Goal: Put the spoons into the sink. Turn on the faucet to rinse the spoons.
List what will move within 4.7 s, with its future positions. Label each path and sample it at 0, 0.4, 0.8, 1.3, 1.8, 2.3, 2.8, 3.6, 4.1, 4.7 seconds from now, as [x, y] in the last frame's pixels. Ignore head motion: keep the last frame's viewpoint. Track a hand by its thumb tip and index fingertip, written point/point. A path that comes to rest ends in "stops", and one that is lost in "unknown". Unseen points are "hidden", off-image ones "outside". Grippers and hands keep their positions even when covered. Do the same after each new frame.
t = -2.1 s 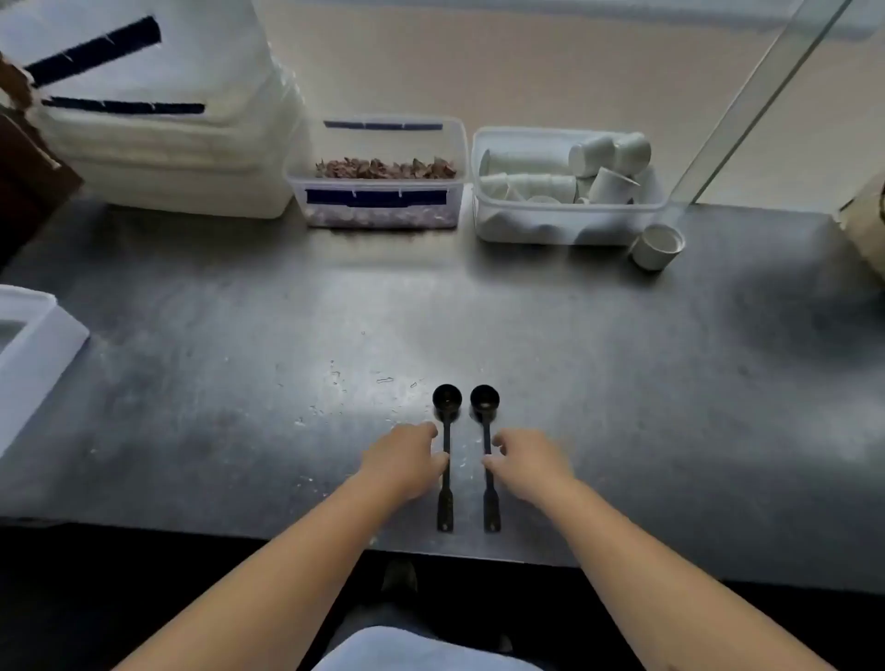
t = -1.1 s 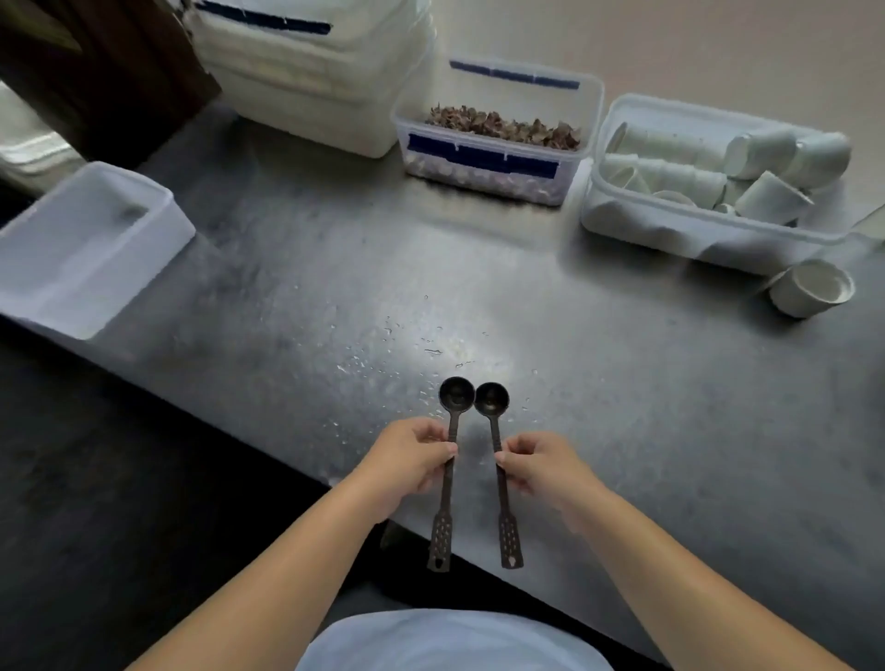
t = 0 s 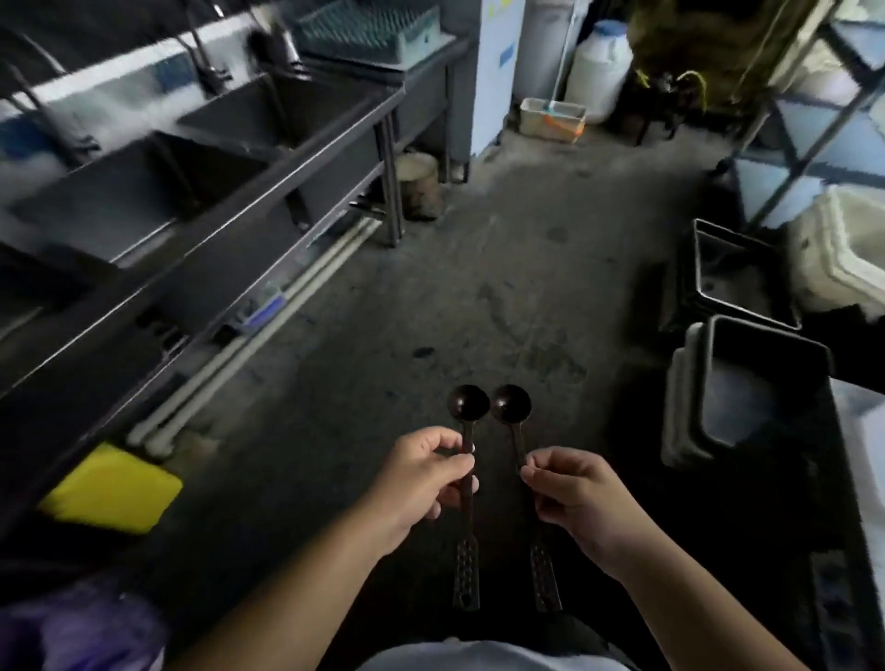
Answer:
dark long-handled measuring spoon: [467, 495] [362, 328] [297, 225] [191, 174] [149, 156] [171, 228] [192, 269] [186, 259] stops
dark long-handled measuring spoon: [528, 495] [400, 311] [320, 205] [203, 153] [173, 143] [197, 216] [209, 247] [204, 239] stops
left hand: [470, 462]/[475, 455] [358, 312]/[361, 307] [290, 220]/[289, 211] [184, 172]/[182, 168] [144, 158]/[144, 158] [168, 234]/[168, 231] [192, 275]/[190, 273] [70, 122]/[48, 128] [78, 134]/[66, 132] [77, 133]/[66, 132]
right hand: [517, 474]/[530, 487] [394, 313]/[391, 314] [316, 213]/[312, 210] [207, 163]/[200, 163] [177, 152]/[176, 156] [206, 222]/[204, 223] [220, 257]/[212, 254] [78, 126]/[84, 127] [94, 143]/[100, 150] [95, 146]/[96, 147]

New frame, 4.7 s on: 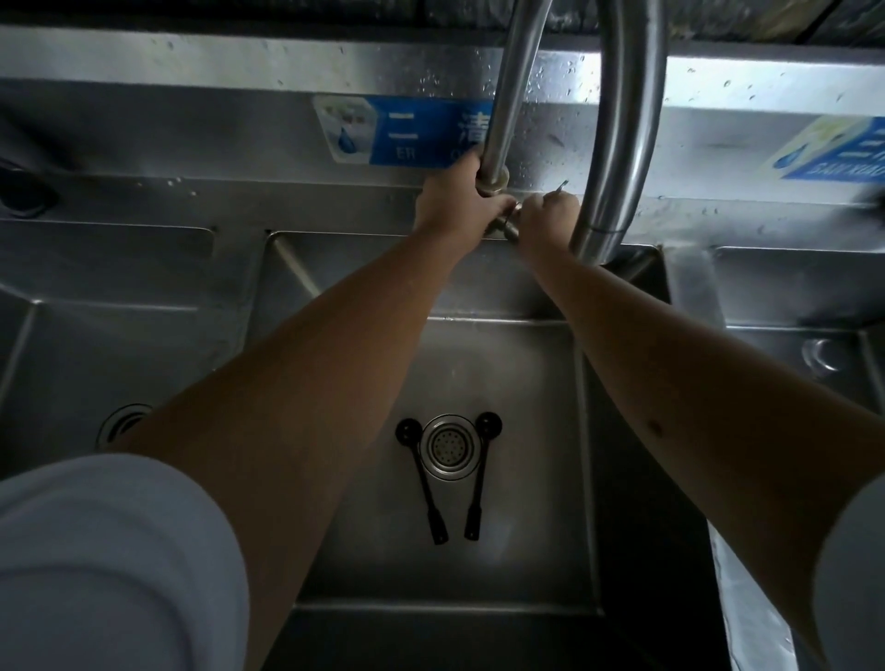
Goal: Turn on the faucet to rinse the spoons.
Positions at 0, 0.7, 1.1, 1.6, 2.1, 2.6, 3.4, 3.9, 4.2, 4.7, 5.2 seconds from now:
dark long-handled measuring spoon: [480, 476] [480, 476] [480, 476] [477, 474] [503, 520] [526, 569] [519, 449] [522, 351] [530, 466] [532, 560] [538, 582]
left hand: [512, 199]/[499, 180] [470, 407]/[445, 368] [478, 507]/[466, 474] [467, 497]/[481, 485] [503, 471]/[503, 482] [508, 483]/[521, 482] [522, 431]/[543, 431] [519, 339]/[540, 315] [525, 440]/[547, 436] [526, 530]/[540, 519] [541, 550]/[535, 527]
right hand: [528, 204]/[525, 213] [484, 398]/[489, 400] [481, 498]/[482, 502] [472, 485]/[475, 488] [490, 520]/[483, 522] [518, 573]/[510, 585] [516, 454]/[499, 446] [515, 362]/[492, 364] [524, 465]/[502, 459] [525, 554]/[510, 560] [534, 573]/[504, 585]

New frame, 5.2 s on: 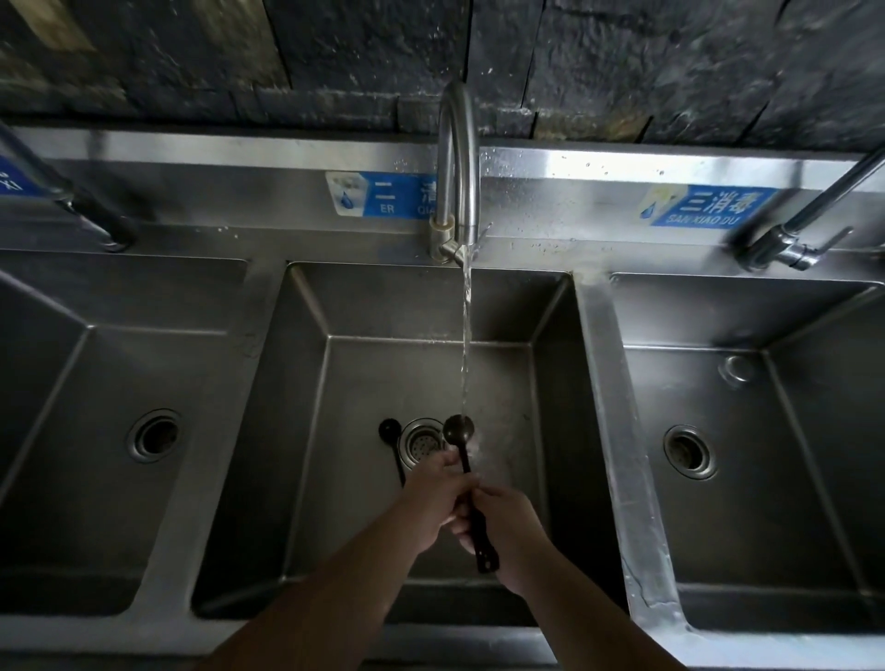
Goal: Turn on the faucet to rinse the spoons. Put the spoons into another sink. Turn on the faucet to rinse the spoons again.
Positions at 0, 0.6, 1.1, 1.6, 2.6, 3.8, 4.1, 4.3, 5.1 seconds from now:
dark long-handled measuring spoon: [401, 470] [401, 470] [401, 470] [401, 470] [401, 470] [401, 472] [400, 480] [415, 489] [473, 500]
dark long-handled measuring spoon: [472, 493] [527, 485] [663, 504] [708, 515] [671, 503] stops
left hand: [477, 477]/[475, 465] [535, 496]/[538, 493] [664, 485]/[667, 485] [700, 512]/[703, 516] [720, 428]/[691, 409] [395, 454]/[390, 458] [400, 462]/[398, 463] [414, 464]/[415, 466] [467, 448]/[471, 445]
right hand: [471, 492]/[449, 500] [519, 510]/[512, 514] [658, 520]/[658, 516] [713, 515]/[711, 516] [713, 441]/[709, 429] [402, 460]/[407, 464] [397, 476]/[396, 479] [405, 483]/[398, 476] [465, 487]/[456, 490]

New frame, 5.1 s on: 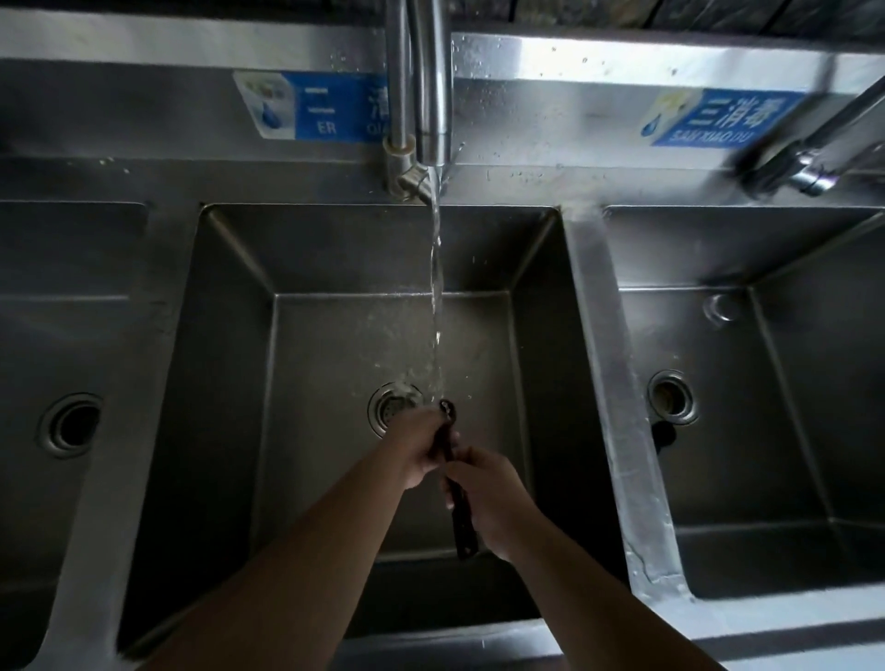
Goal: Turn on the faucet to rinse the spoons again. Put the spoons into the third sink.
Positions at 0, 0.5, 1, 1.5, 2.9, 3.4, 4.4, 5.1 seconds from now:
dark long-handled measuring spoon: [455, 479] [452, 481] [445, 434] [430, 309] [455, 476] [527, 454] [743, 467] [683, 471]
left hand: [445, 420]/[449, 417] [443, 413]/[448, 408] [448, 401]/[462, 409] [428, 297]/[447, 284] [451, 450]/[456, 455] [524, 441]/[536, 432] [730, 456]/[757, 454] [684, 474]/[680, 473]
right hand: [445, 469]/[435, 474] [444, 465]/[428, 464] [440, 418]/[425, 415] [424, 306]/[411, 300] [454, 462]/[429, 470] [522, 447]/[511, 466] [739, 465]/[735, 465] [680, 478]/[678, 479]

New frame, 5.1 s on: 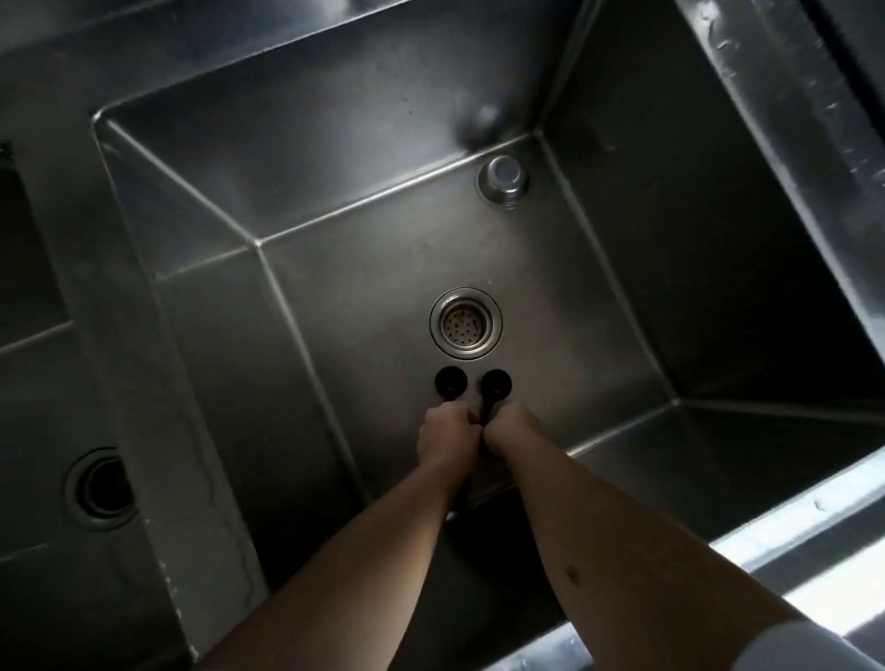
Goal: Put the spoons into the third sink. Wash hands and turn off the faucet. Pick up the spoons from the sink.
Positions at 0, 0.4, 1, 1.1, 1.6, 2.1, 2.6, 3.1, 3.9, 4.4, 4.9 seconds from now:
dark long-handled measuring spoon: [485, 419] [465, 441] stops
left hand: [477, 430]/[478, 427] [440, 403]/[440, 401] outside outside outside outside outside outside outside outside/[244, 538] [456, 461]/[448, 440]
right hand: [483, 430]/[489, 427] [456, 413]/[459, 423] outside outside outside outside outside outside outside outside/[352, 555] [458, 472]/[474, 465]

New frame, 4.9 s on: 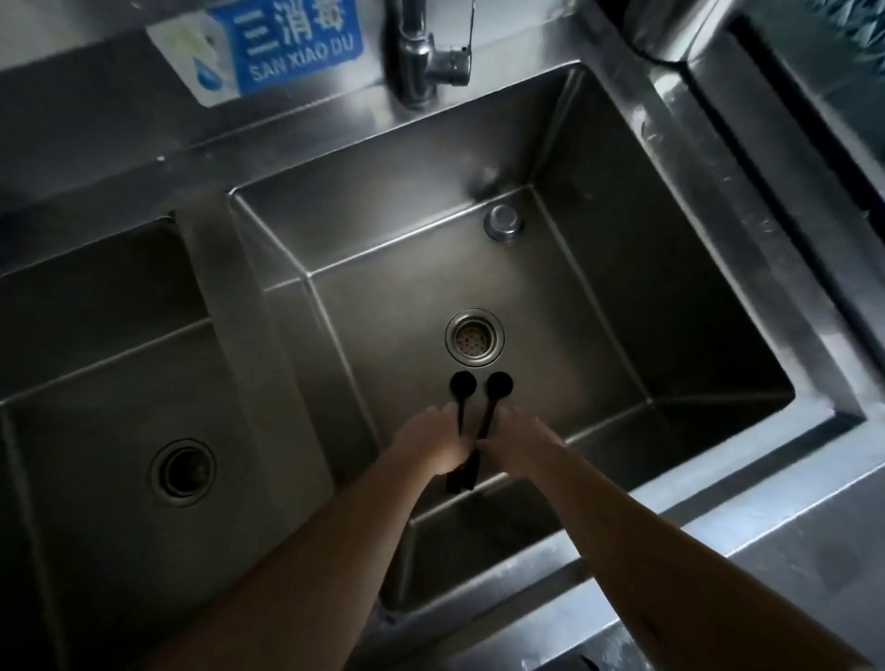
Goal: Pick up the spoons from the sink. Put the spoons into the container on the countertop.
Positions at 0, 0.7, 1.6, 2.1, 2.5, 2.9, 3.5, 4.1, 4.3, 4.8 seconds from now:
dark long-handled measuring spoon: [485, 429] [485, 416] [488, 459] [449, 571] outside outside hidden hidden hidden hidden
dark long-handled measuring spoon: [459, 429] [458, 416] [379, 482] [332, 587] outside outside outside hidden hidden hidden
left hand: [470, 436]/[463, 423] [461, 407]/[455, 409] [391, 441]/[385, 421] [330, 544]/[351, 527] outside outside unknown
right hand: [471, 444]/[484, 441] [485, 404]/[488, 406] [463, 421]/[449, 418] [443, 530]/[423, 546] outside outside unknown

